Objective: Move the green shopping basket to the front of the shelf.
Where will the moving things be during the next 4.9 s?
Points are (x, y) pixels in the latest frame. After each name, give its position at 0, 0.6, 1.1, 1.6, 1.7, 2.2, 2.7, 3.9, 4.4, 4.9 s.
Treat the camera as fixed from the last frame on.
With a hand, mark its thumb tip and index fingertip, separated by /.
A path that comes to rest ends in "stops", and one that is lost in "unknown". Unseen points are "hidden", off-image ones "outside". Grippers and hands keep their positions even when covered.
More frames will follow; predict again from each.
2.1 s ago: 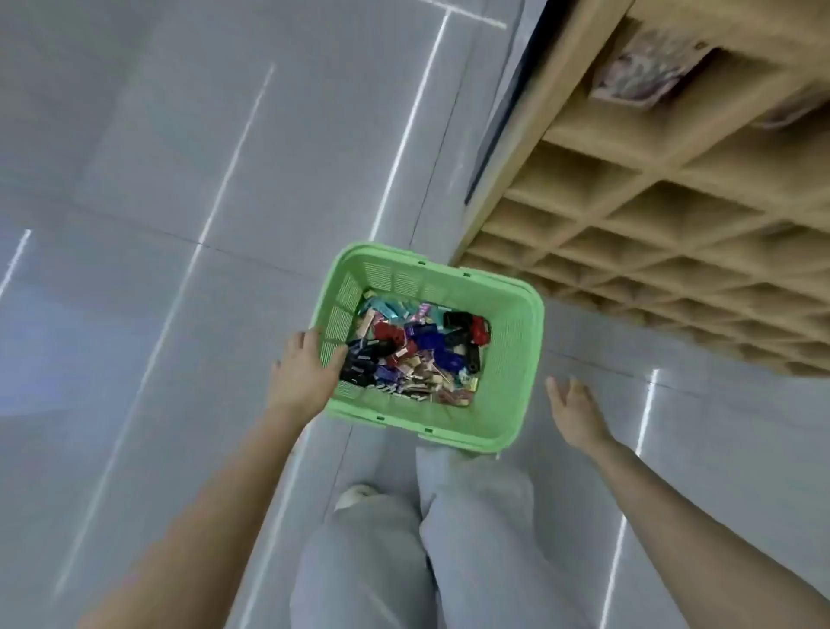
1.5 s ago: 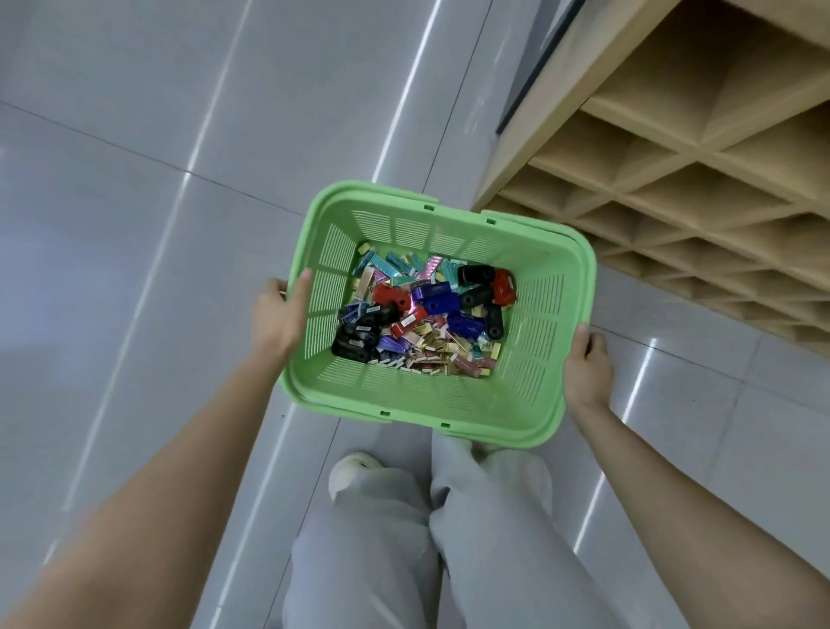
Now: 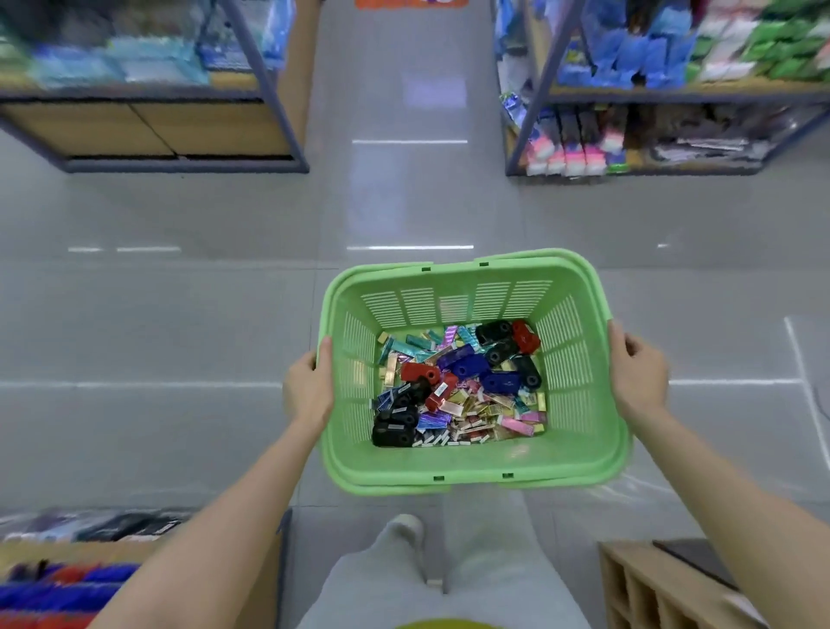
green shopping basket: (472, 372) (417, 159) outside outside outside outside outside outside outside outside
left hand: (326, 339)/(321, 374) (286, 166)/(288, 194) outside/(247, 11) outside outside outside outside outside outside outside
right hand: (615, 322)/(613, 364) (522, 85)/(535, 110) outside outside outside outside outside outside outside outside

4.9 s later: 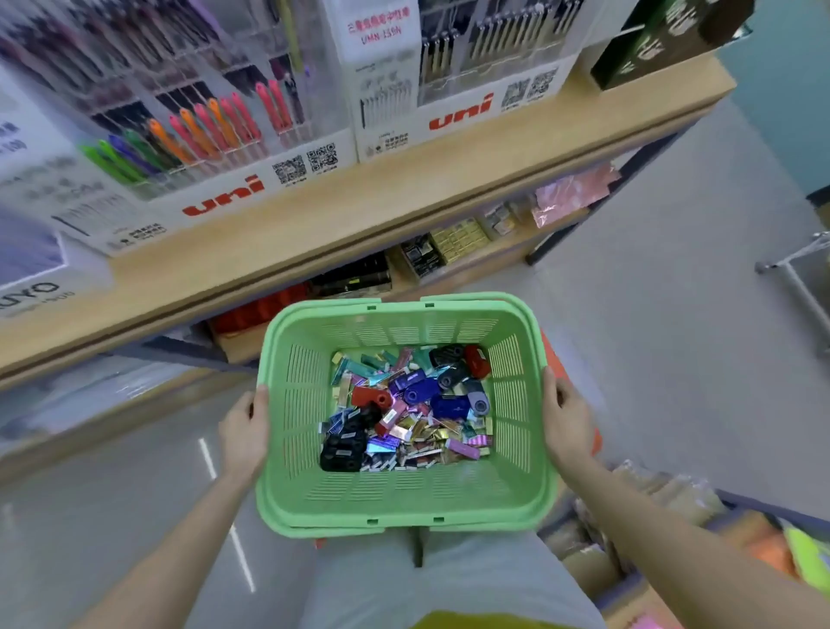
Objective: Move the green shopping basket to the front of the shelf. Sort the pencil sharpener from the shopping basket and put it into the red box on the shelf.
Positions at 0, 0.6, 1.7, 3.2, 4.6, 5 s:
green shopping basket: (406, 415) (322, 495) (392, 408) (394, 389) stops
large red pencil sharpener: (371, 397) (371, 397) (371, 397) (371, 397) (381, 404) (375, 416)
blue pencil sharpener: (421, 390) (421, 390) (421, 390) (421, 390) (379, 405) (386, 420)
left hand: (261, 386)/(277, 401) (169, 560)/(186, 591) (328, 467)/(344, 476) (385, 422)/(372, 413) (386, 405)/(379, 403) (389, 401)/(372, 404)
right hand: (550, 369)/(541, 405) (421, 384)/(438, 419) (419, 332)/(431, 345) (422, 366)/(406, 352) (380, 398)/(379, 398) (393, 406)/(382, 402)

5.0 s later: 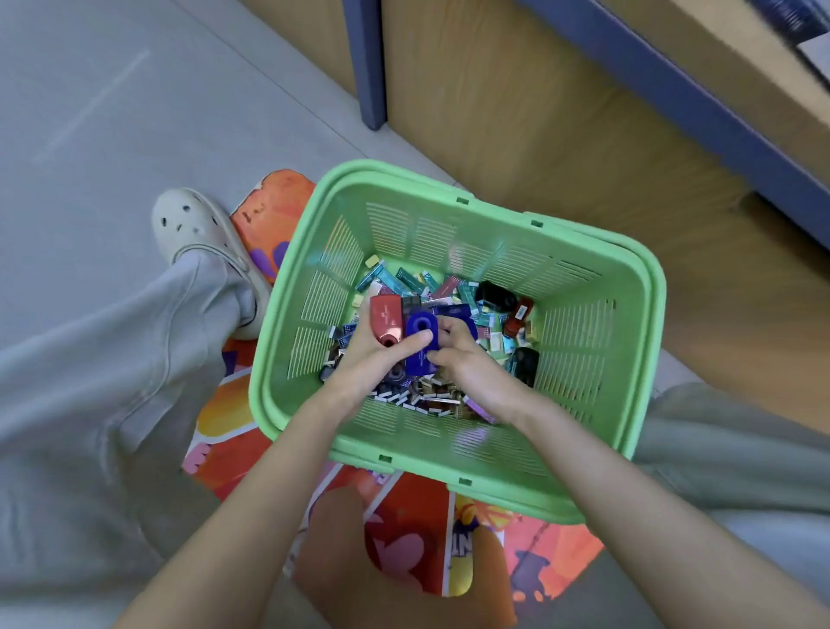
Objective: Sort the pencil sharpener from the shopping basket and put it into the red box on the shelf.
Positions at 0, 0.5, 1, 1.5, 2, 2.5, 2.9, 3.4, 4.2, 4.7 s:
large red pencil sharpener: (386, 319) (380, 305) (371, 307) (368, 309) (342, 302) (350, 308) (330, 307) (307, 318) (330, 320) (343, 323)
blue pencil sharpener: (420, 342) (413, 330) (403, 328) (401, 330) (376, 323) (383, 328) (365, 333) (341, 348) (363, 347) (377, 350)
black pencil sharpener: (525, 366) (518, 385) (512, 403) (490, 350) (393, 274) stops
black pencil sharpener: (497, 297) (497, 297) (497, 297) (497, 297) (492, 301) (487, 305) (402, 294) (399, 335) (405, 312) (405, 312)
left hand: (437, 335)/(408, 302) (426, 321)/(408, 294) (414, 322)/(395, 296) (412, 319)/(392, 297) (386, 312)/(366, 289) (391, 318)/(371, 289) (380, 324)/(356, 282) (358, 336)/(330, 285) (378, 338)/(356, 294) (390, 340)/(366, 296)
right hand: (425, 350)/(422, 324) (464, 313)/(461, 299) (504, 403)/(517, 346) (486, 349)/(496, 333) (454, 282)/(456, 267) (485, 324)/(496, 304) (404, 304)/(401, 276) (413, 318)/(413, 293) (435, 346)/(441, 332) (471, 326)/(475, 303)

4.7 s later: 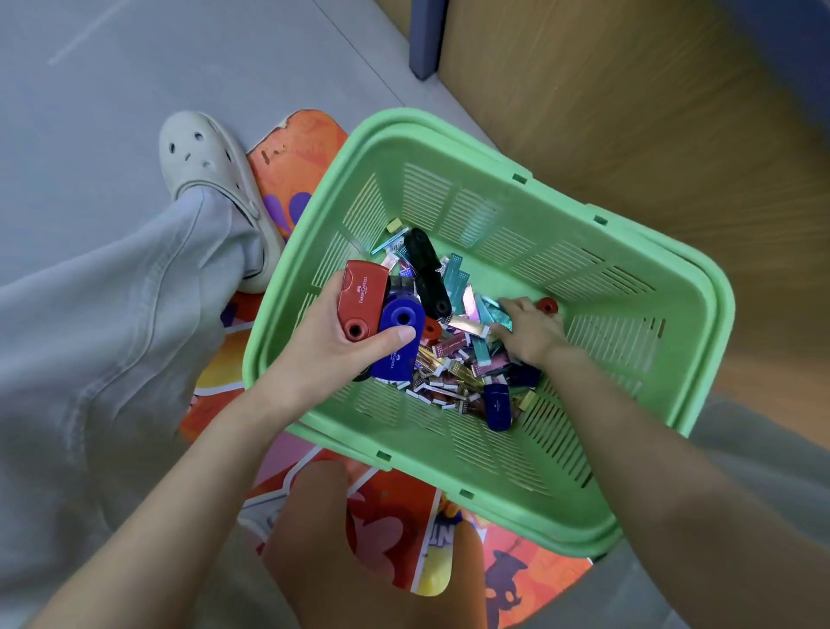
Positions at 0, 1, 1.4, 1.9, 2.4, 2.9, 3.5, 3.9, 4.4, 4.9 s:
large red pencil sharpener: (362, 300) (355, 302) (361, 303) (353, 299) (359, 286) (350, 283) (322, 283) (303, 290) (201, 269) (205, 264)
blue pencil sharpener: (397, 338) (393, 342) (398, 342) (392, 339) (396, 323) (389, 323) (363, 321) (347, 335) (262, 311) (268, 304)
blue pencil sharpener: (498, 406) (481, 427) (478, 416) (496, 296) (481, 288) stops
large red pencil sharpener: (546, 307) (546, 307) (546, 307) (541, 307) (538, 306) (515, 302) (537, 304) stops
black pencil sharpener: (420, 252) (420, 252) (420, 252) (420, 252) (420, 252) (420, 252) (420, 252) (414, 258) (420, 248) (462, 268)
black pencil sharpener: (433, 293) (433, 293) (433, 293) (433, 293) (433, 293) (433, 293) (421, 283) (385, 288) (366, 282) (398, 288)
left hand: (414, 329)/(392, 273) (413, 330)/(387, 275) (416, 334)/(390, 280) (408, 330)/(384, 274) (413, 316)/(391, 268) (405, 315)/(382, 263) (378, 311)/(355, 257) (359, 330)/(346, 273) (298, 307)/(249, 243) (281, 290)/(250, 229)
right hand: (490, 319)/(498, 294) (489, 413)/(496, 393) (477, 416)/(487, 382) (500, 289)/(510, 268) (530, 315)/(556, 309) (506, 309)/(529, 294) (421, 298)/(430, 266) (413, 276)/(422, 244) (389, 292)/(384, 265) (449, 295)/(423, 259)

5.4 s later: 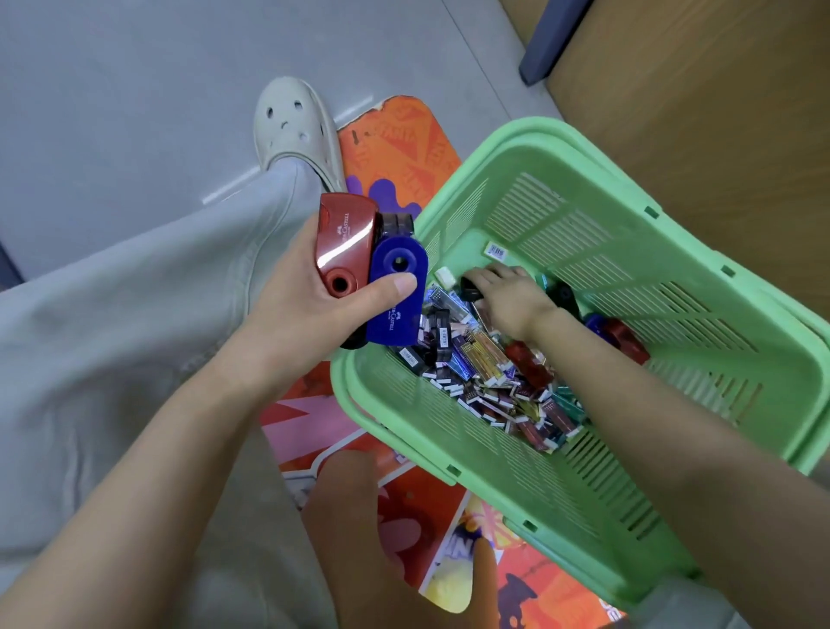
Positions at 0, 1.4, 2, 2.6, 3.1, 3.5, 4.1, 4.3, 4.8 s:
large red pencil sharpener: (345, 243) (341, 271) (331, 272) (305, 231) (312, 234) (310, 224) (335, 242) (394, 265) (485, 252)
blue pencil sharpener: (396, 291) (394, 313) (388, 309) (369, 275) (369, 276) (369, 265) (388, 285) (436, 309) (511, 272)
black pencil sharpener: (563, 300) (563, 300) (563, 300) (563, 300) (563, 300) (563, 300) (563, 300) (558, 304) (582, 307)
black pencil sharpener: (472, 288) (467, 264) (467, 264) (467, 264) (467, 264) (467, 264) hidden hidden hidden
small red pencil sharpener: (528, 366) (528, 366) (522, 265) (489, 240) (481, 254) stops
left hand: (414, 282)/(395, 218) (409, 311)/(387, 244) (404, 304)/(381, 242) (389, 272)/(357, 221) (387, 269)/(358, 224) (388, 259)/(358, 213) (418, 281)/(378, 230) (460, 301)/(430, 243) (522, 254)/(488, 250)
right hand: (479, 297)/(466, 267) (496, 320)/(490, 309) (522, 271)/(526, 241) (487, 265)/(498, 246) (474, 272)/(496, 243) (473, 268)/(488, 247) (487, 272)/(505, 249) (540, 313)/(563, 291) (559, 319)/(584, 297)

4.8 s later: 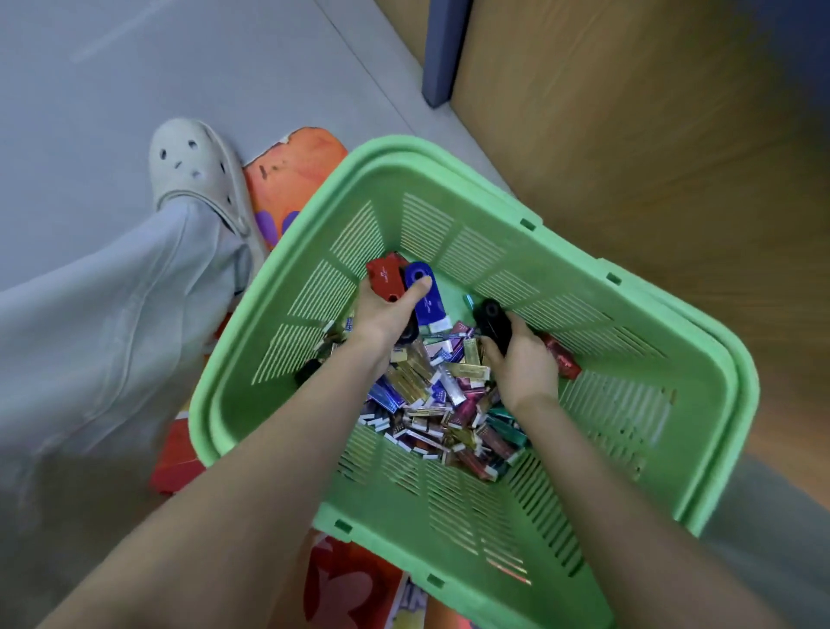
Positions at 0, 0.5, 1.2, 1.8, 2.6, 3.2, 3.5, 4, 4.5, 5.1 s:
large red pencil sharpener: (386, 278) (403, 257) (386, 269) stops
blue pencil sharpener: (425, 294) (468, 296) stops
blue pencil sharpener: (523, 345) (523, 345) (523, 345) (523, 345) (535, 349) (515, 350) (425, 362) (413, 372) (421, 383) (451, 393)
blue pencil sharpener: hidden hidden hidden hidden hidden hidden (540, 432) (537, 402) (510, 428) (493, 433)
large red pencil sharpener: (560, 357) (560, 357) (560, 357) (541, 351) (450, 349) (429, 361) hidden hidden hidden hidden
black pencil sharpener: (494, 324) (500, 317) (426, 268) stops
left hand: (430, 276)/(402, 274) (413, 254)/(374, 255) (398, 319)/(391, 297) (475, 352)/(466, 335) (462, 329)/(467, 326) (441, 338)/(437, 335) (458, 357)/(442, 346) (448, 359)/(435, 346) (455, 373)/(441, 359) (521, 398)/(502, 378)
right hand: (485, 337)/(510, 312) (492, 328)/(515, 300) (498, 332)/(509, 307) (534, 356)/(546, 342) (532, 358)/(556, 346) (515, 354)/(523, 348) (426, 392)/(422, 376) (538, 411)/(548, 393) (504, 425)/(515, 399) (491, 375)/(508, 394)

